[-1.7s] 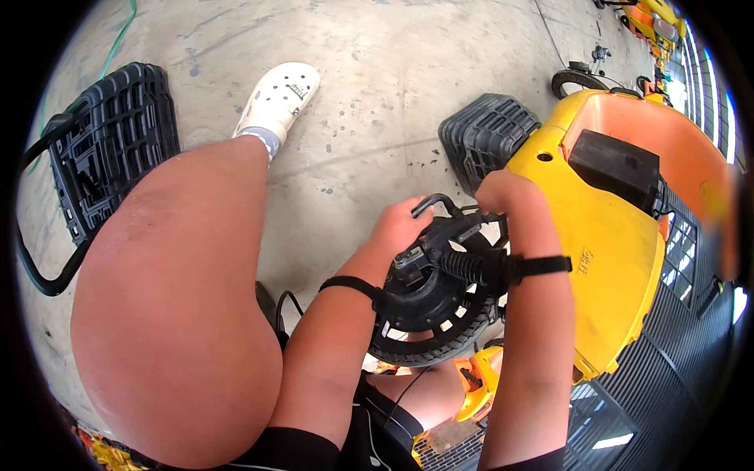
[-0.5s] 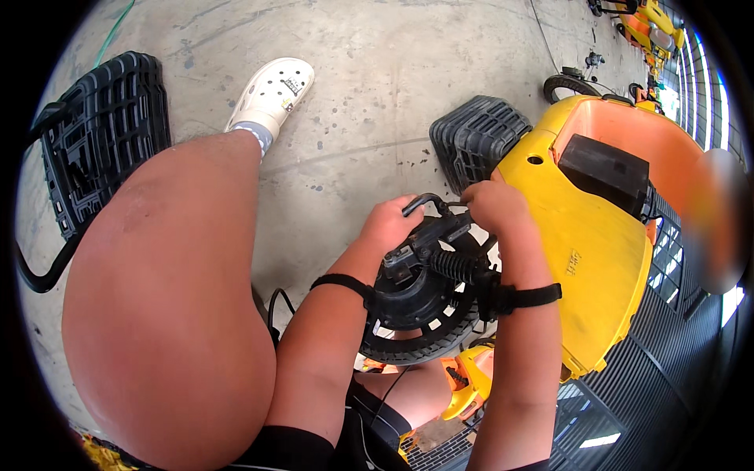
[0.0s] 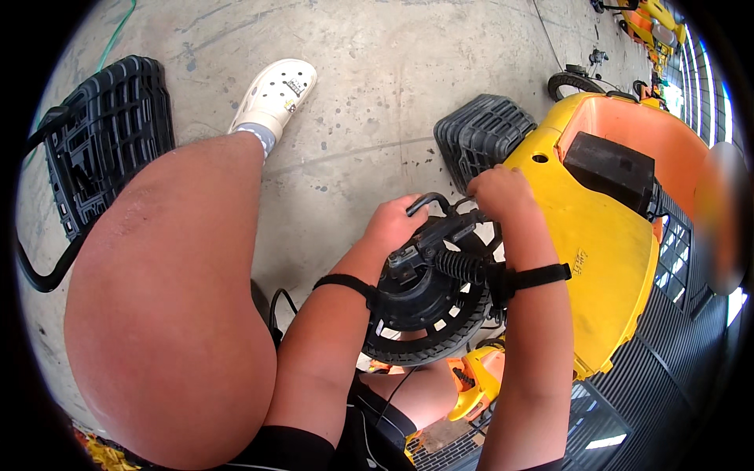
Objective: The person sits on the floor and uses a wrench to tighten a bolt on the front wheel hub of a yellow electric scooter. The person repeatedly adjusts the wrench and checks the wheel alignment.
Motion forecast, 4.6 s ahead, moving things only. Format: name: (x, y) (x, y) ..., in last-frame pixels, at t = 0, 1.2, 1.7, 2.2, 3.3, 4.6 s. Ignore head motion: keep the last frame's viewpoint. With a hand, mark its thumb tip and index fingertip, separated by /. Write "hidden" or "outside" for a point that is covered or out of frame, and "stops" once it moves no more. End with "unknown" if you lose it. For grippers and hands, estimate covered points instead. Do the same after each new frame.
right hand: (484, 194)/(474, 195) (482, 207)/(481, 211) (439, 217)/(459, 221) (485, 206)/(481, 209) (438, 216)/(450, 219) (483, 207)/(481, 202)

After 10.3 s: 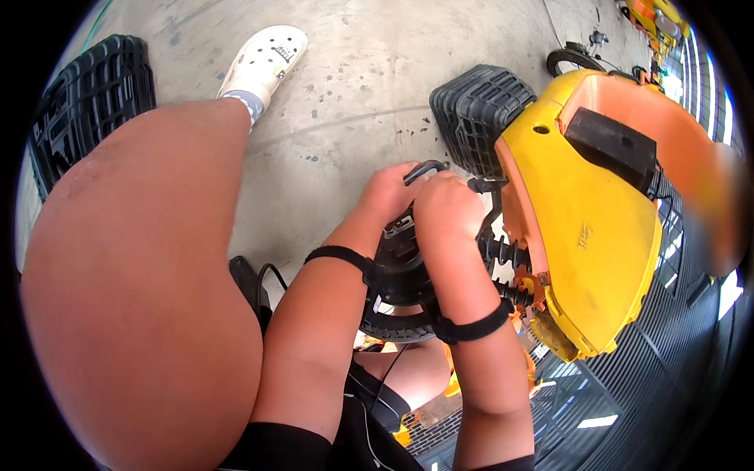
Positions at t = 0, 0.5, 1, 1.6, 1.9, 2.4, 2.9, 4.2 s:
right hand: (434, 183)/(451, 186) (487, 182)/(480, 184) (485, 169)/(484, 172) (433, 194)/(452, 195) (469, 177)/(478, 181) (483, 176)/(483, 174) (487, 168)/(485, 169) (489, 174)/(481, 174)

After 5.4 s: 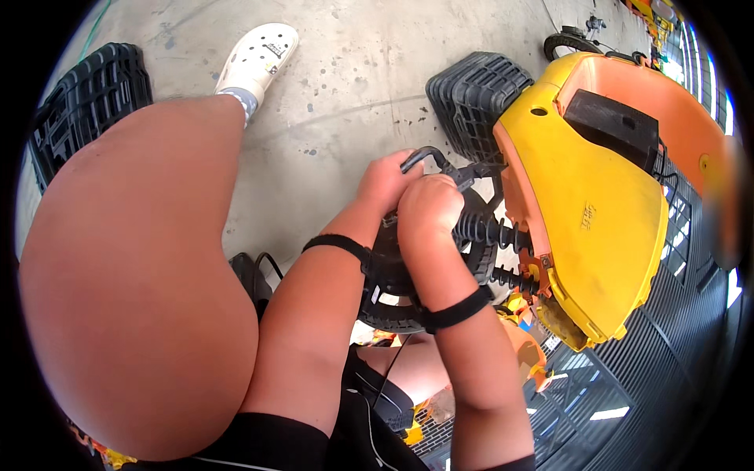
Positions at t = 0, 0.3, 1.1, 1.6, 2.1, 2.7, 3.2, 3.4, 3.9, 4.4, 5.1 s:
right hand: (429, 187)/(444, 185) (486, 162)/(483, 165) (487, 156)/(487, 160) (445, 192)/(459, 191) (442, 187)/(452, 189) (491, 162)/(483, 162) (494, 151)/(481, 153) (492, 149)/(481, 153) (452, 188)/(465, 191) (482, 160)/(485, 166) (488, 163)/(486, 162)

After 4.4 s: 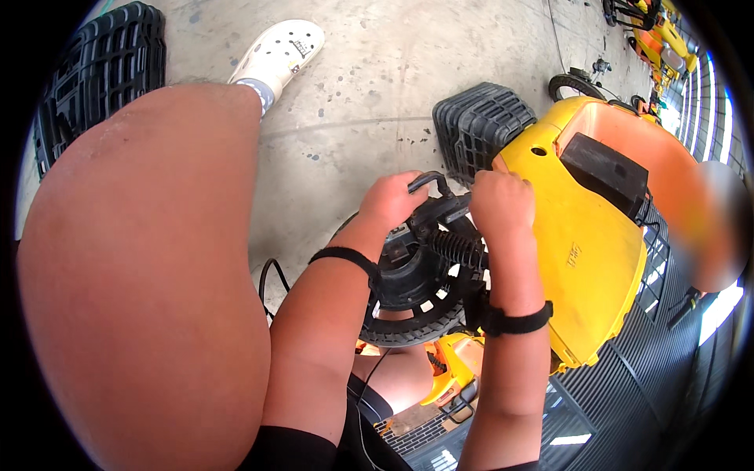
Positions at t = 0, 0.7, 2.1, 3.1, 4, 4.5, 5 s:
dark metal wrench: hidden (468, 190) hidden (462, 189) (470, 188) (477, 188) (522, 387)
left hand: (426, 191)/(424, 183) (428, 188)/(426, 180) (426, 185)/(419, 180) (427, 185)/(421, 183) (423, 190)/(414, 186) (409, 181)/(403, 177) (408, 166)/(393, 171)
right hand: (484, 188)/(485, 194) (487, 191)/(485, 189) (497, 188)/(497, 191) (484, 183)/(483, 184) (452, 209)/(462, 210) (475, 223)/(482, 210) (527, 382)/(512, 384)

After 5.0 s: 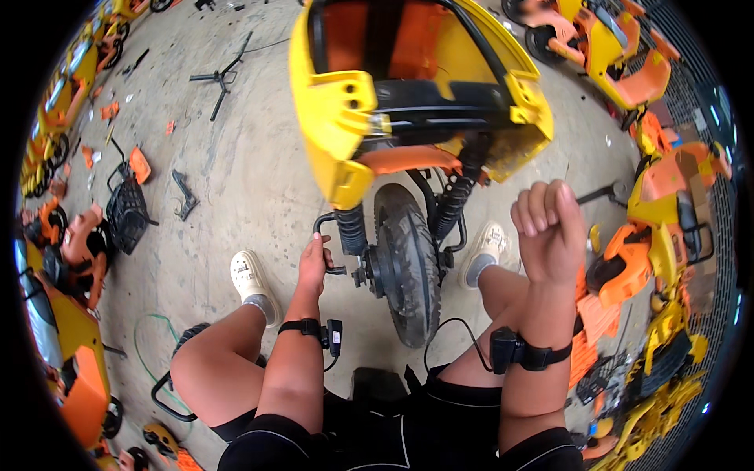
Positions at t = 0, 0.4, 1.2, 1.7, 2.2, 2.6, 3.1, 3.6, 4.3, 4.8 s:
dark metal wrench: (580, 200) (583, 207) (590, 211) (582, 212) (564, 197) (576, 206) (348, 258) (335, 229) hidden hidden
left hand: (317, 233)/(331, 239) (307, 237)/(320, 242) (325, 263)/(328, 261) (337, 267)/(335, 265) (357, 270)/(335, 267) (332, 266)/(332, 263) (330, 242)/(339, 238) (335, 230)/(348, 236) (339, 223)/(355, 231) (329, 225)/(347, 231)
right hand: (571, 187)/(557, 220) (582, 183)/(576, 204) (590, 187)/(582, 207) (584, 189)/(576, 206) (567, 174)/(542, 181) (588, 204)/(555, 208) (361, 262)/(353, 247) (333, 224)/(339, 217) (344, 190)/(348, 190) (335, 197)/(343, 196)

